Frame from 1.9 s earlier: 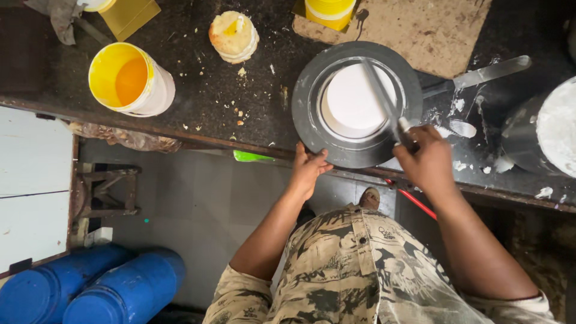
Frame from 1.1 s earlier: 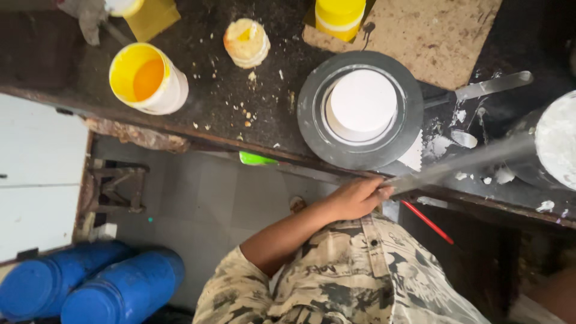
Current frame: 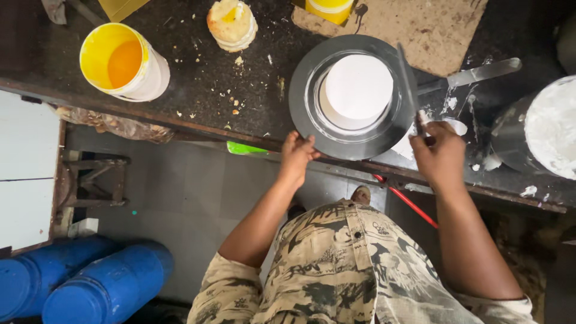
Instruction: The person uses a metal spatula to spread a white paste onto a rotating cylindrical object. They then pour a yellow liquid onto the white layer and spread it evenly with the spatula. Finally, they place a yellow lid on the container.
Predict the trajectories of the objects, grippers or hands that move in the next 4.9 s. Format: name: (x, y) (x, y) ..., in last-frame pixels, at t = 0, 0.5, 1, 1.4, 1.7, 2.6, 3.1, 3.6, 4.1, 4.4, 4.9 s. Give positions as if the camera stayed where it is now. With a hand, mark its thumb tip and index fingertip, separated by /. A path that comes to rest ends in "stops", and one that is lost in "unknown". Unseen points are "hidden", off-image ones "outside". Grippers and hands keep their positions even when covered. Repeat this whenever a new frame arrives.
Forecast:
long metal spatula: (412, 97) (367, 108) (434, 146) (440, 160) (429, 141) (321, 122) (233, 167) (248, 134) (343, 148) (382, 167) (411, 173)
round grey turntable: (352, 98) (353, 99) (340, 121) stops
smooth frosted cylindrical cake: (356, 90) (356, 93) (343, 115) stops
open white tub of yellow glaze: (122, 62) (122, 62) (122, 62) (122, 62) (122, 62) (122, 62) (122, 62) (147, 97) (185, 118) (211, 122) (296, 72)
left hand: (313, 136)/(306, 135) (320, 146)/(315, 143) (394, 178)/(389, 182) (383, 187)/(382, 187) (380, 183)/(381, 185) (312, 196)/(310, 179) (145, 124)/(108, 111) (134, 117)/(138, 121) (165, 138)/(154, 134) (179, 127)/(166, 122) (251, 76)/(243, 59)
right hand: (413, 136)/(423, 126) (376, 150)/(382, 138) (422, 147)/(418, 143) (562, 186)/(564, 193) (574, 181)/outside (313, 175)/(308, 164) (266, 194)/(264, 187) (267, 169)/(257, 154) (342, 187)/(354, 164) (375, 205)/(389, 183) (404, 219)/(418, 191)

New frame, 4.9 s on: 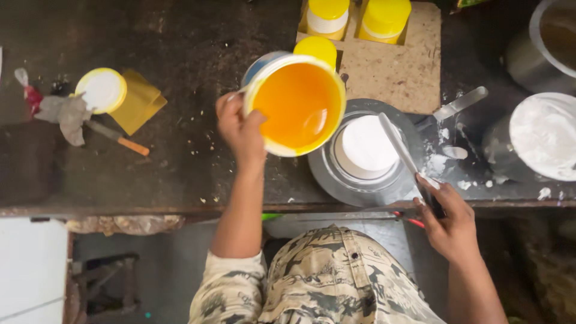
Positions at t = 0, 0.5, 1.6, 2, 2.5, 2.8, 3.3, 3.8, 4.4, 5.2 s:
long metal spatula: (409, 162) (395, 151) (389, 160) (396, 159) (385, 156) (379, 156) (379, 160) (372, 158) stops
round grey turntable: (365, 153) (365, 153) (365, 153) (365, 153) (343, 147) (343, 145) (343, 144) (344, 141) (347, 141) (349, 141)
smooth frosted cylindrical cake: (368, 146) (368, 146) (368, 146) (368, 146) (344, 140) (345, 137) (345, 137) (345, 134) (348, 133) (351, 133)
open white tub of yellow glaze: (292, 103) (338, 95) (244, 126) (187, 162) (169, 152) stops
left hand: (259, 116)/(250, 104) (304, 96)/(294, 93) (219, 143)/(213, 139) (176, 183)/(175, 174) (298, 144)/(300, 147) (328, 201)/(329, 202) (311, 191)/(314, 188) (308, 182)/(309, 184) stops
right hand: (417, 204)/(420, 175) (407, 187)/(408, 163) (405, 196)/(402, 173) (411, 195)/(409, 175) (400, 192)/(400, 175) (397, 189)/(395, 171) (397, 194)/(394, 174) (389, 194)/(386, 176) stops

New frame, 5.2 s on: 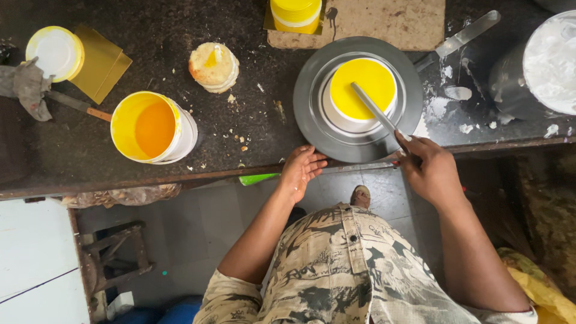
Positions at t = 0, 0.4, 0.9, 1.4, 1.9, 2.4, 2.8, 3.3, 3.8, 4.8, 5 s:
long metal spatula: (380, 117) (374, 109) (398, 107) (404, 119) (403, 121) (402, 120) (400, 119) (391, 116) (386, 117) (381, 121) (381, 120)
left hand: (310, 147)/(313, 148) (306, 143)/(307, 143) (302, 125)/(301, 124) (317, 141)/(314, 144) (302, 136)/(302, 137) (303, 138)/(305, 139) (303, 137)/(305, 139) (298, 130)/(297, 130) (332, 152)/(330, 155) (311, 143)/(314, 146) (338, 168)/(340, 171)
right hand: (400, 156)/(398, 134) (398, 148)/(395, 124) (416, 146)/(414, 124) (426, 165)/(422, 138) (426, 167)/(423, 141) (424, 165)/(420, 140) (423, 165)/(420, 141) (414, 162)/(410, 136) (408, 161)/(406, 136) (402, 161)/(400, 137) (403, 161)/(400, 136)

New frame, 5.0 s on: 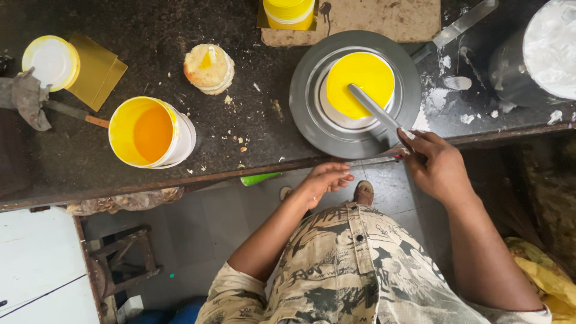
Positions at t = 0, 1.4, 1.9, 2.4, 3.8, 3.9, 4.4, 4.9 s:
long metal spatula: (381, 114) hidden hidden hidden (475, 78) (472, 78) (467, 77) (462, 78)
round grey turntable: (355, 95) hidden hidden hidden (424, 70) stops
smooth frosted cylindrical cake: (359, 88) hidden hidden hidden (430, 60) stops
left hand: (339, 164)/(342, 167) (288, 161)/(302, 156) (306, 197)/(316, 199) (345, 148)/(346, 145) (392, 127)/(391, 128) (393, 128)/(392, 129) (394, 131)/(393, 132) (390, 127)/(389, 128)
right hand: (405, 155)/(400, 131) (316, 94)/(316, 89) unknown

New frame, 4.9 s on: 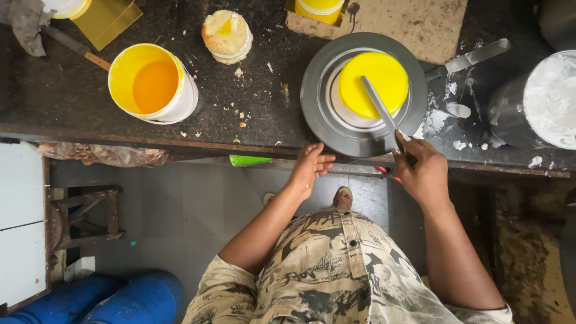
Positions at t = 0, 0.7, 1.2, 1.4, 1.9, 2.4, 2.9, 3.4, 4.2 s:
long metal spatula: (383, 112) (381, 114) (380, 118) (371, 128) (386, 112) (394, 115) (410, 115) (398, 118) (343, 127)
left hand: (320, 145)/(322, 146) (347, 176)/(348, 176) (339, 157)/(340, 160) (306, 125)/(315, 127) (301, 110)/(314, 113) (300, 110)/(308, 113) (299, 95)/(297, 94) (305, 97)/(298, 99) (333, 172)/(332, 163)
right hand: (395, 152)/(398, 132) (392, 153)/(395, 134) (393, 159)/(395, 137) (393, 165)/(392, 141) (403, 148)/(406, 128) (408, 154)/(411, 133) (413, 158)/(414, 138) (412, 161)/(412, 141) (367, 163)/(363, 141)

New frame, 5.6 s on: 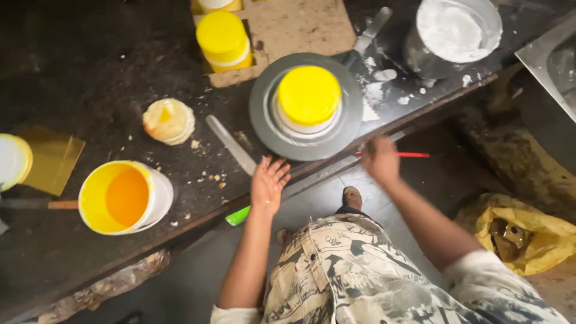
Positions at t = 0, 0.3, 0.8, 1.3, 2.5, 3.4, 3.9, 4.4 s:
round grey turntable: (306, 107) (333, 90) (297, 105) (318, 105) (302, 99) stops
smooth frosted cylindrical cake: (308, 98) (333, 83) (293, 98) (316, 97) (300, 91) (301, 94) (305, 95) (306, 92)
white serrated icing scraper: (369, 111) (369, 111) (366, 119) (342, 170) (340, 106) (342, 112) stops
left hand: (263, 161)/(270, 156) (285, 132)/(290, 138) (263, 151)/(262, 154) (352, 202)/(313, 156) (276, 160)/(276, 160) (315, 185)/(319, 180) (276, 146)/(279, 155) (276, 155)/(279, 152)
right hand: (359, 153)/(366, 143) (376, 122)/(397, 109) (377, 137)/(372, 122) (365, 182)/(353, 172) (353, 123)/(351, 113) (351, 129)/(350, 118) (346, 136)/(346, 126) (340, 140)/(342, 127)

